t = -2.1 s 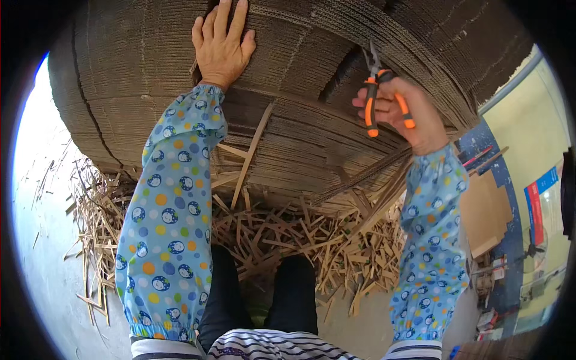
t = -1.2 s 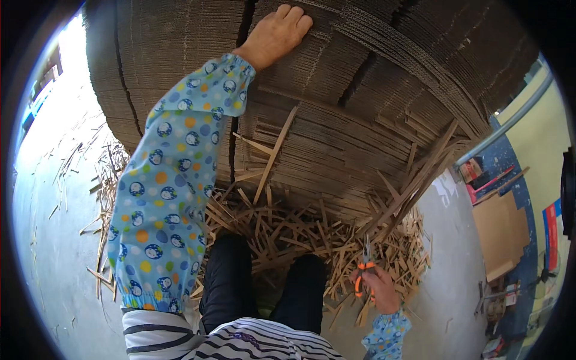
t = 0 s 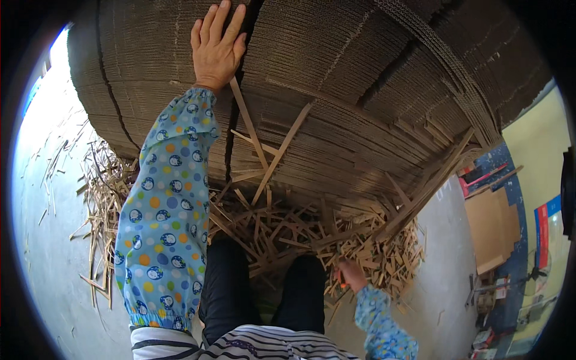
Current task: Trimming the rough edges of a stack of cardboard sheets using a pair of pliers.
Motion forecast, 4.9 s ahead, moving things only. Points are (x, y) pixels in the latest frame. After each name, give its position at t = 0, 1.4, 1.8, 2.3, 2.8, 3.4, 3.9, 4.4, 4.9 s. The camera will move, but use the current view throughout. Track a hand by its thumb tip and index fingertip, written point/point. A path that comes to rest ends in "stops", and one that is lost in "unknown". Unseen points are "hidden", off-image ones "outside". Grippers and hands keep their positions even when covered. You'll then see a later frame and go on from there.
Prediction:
orange and black pliers: (341, 273) (348, 293) (330, 298) (337, 299) (330, 298) hidden hidden (330, 310) (334, 311)
left hand: (235, 34)/(220, 6) outside outside outside (400, 35)/(394, 25) (488, 45)/(490, 46) (472, 8)/(476, 5) (363, 29)/(382, 10) (338, 27)/(328, 19)
right hand: (340, 258)/(336, 263) (352, 281)/(352, 285) (330, 294)/(325, 302) (338, 298)/(339, 300) (331, 297)/(332, 304) (335, 302)/(336, 301) (333, 290)/(337, 284) (332, 300)/(333, 305) (338, 306)/(336, 308)

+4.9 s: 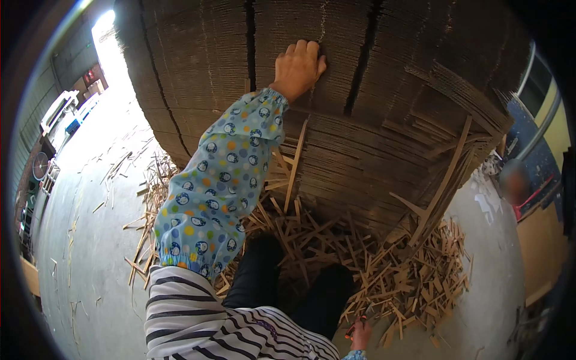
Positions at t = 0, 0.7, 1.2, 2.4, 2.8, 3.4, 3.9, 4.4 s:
orange and black pliers: (355, 325) (358, 318) (438, 139) (433, 146) (436, 183) (477, 198) (459, 107) (428, 166)
left hand: (322, 59)/(311, 55) (332, 86)/(326, 80) (326, 68)/(326, 47) stops
right hand: (359, 320)/(357, 322) (362, 312)/(358, 314) (446, 138)/(434, 141) (445, 153)/(440, 166) (443, 190)/(432, 189) (475, 191)/(471, 193) (460, 103)/(454, 106) (433, 168)/(423, 169)

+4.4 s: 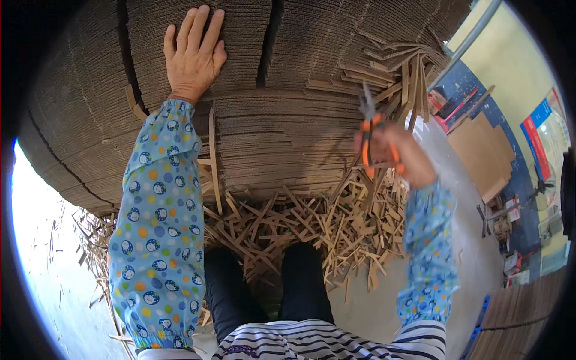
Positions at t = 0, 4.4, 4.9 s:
orange and black pliers: (373, 126) (376, 211) (358, 125)
right hand: (380, 128)/(366, 129) (373, 212)/(369, 213) (357, 133)/(353, 140)

